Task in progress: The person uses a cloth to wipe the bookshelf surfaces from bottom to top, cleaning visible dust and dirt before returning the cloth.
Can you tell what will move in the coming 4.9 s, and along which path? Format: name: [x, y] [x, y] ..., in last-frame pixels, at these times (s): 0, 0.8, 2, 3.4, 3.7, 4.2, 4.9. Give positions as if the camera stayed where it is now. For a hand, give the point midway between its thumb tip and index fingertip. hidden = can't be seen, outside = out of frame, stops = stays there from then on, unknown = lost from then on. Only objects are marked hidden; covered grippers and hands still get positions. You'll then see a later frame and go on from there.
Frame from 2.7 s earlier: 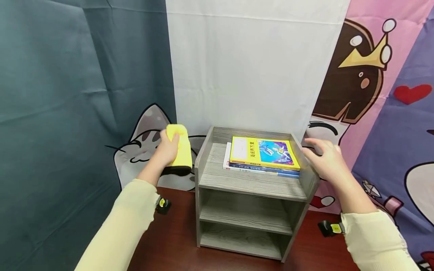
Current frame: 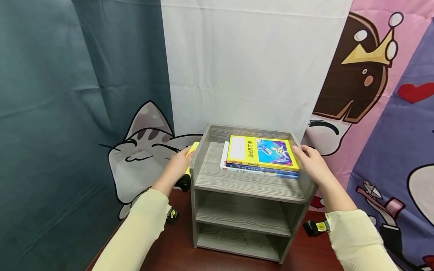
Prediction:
yellow and gray cloth: [189, 163] [187, 192] [188, 211] [188, 157] [187, 163] [188, 162] [189, 166]
left hand: [191, 148] [193, 167] [194, 188] [186, 142] [186, 150] [188, 150] [191, 151]

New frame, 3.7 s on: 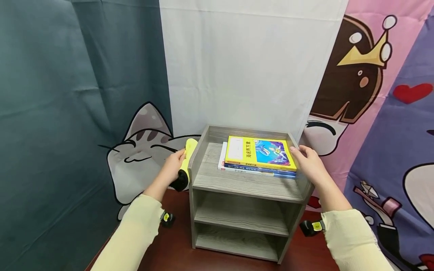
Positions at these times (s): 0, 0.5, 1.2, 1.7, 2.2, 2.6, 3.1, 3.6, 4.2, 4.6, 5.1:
yellow and gray cloth: [186, 163] [186, 162] [187, 166] [186, 199] [188, 217] [188, 224] [187, 226] [187, 222] [187, 218] [189, 233] [186, 211]
left hand: [185, 151] [186, 150] [189, 151] [189, 182] [192, 200] [191, 202] [193, 206] unknown

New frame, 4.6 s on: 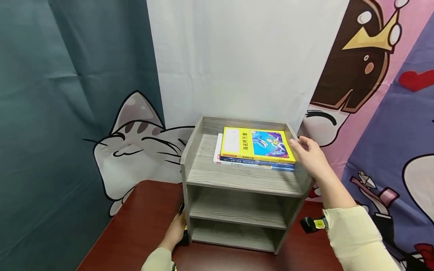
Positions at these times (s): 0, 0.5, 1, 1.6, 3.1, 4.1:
yellow and gray cloth: [184, 228] [181, 207] [177, 171] [177, 153] [164, 215] [167, 221]
left hand: [187, 215] [183, 192] [180, 158] [177, 140] [161, 208] [172, 222]

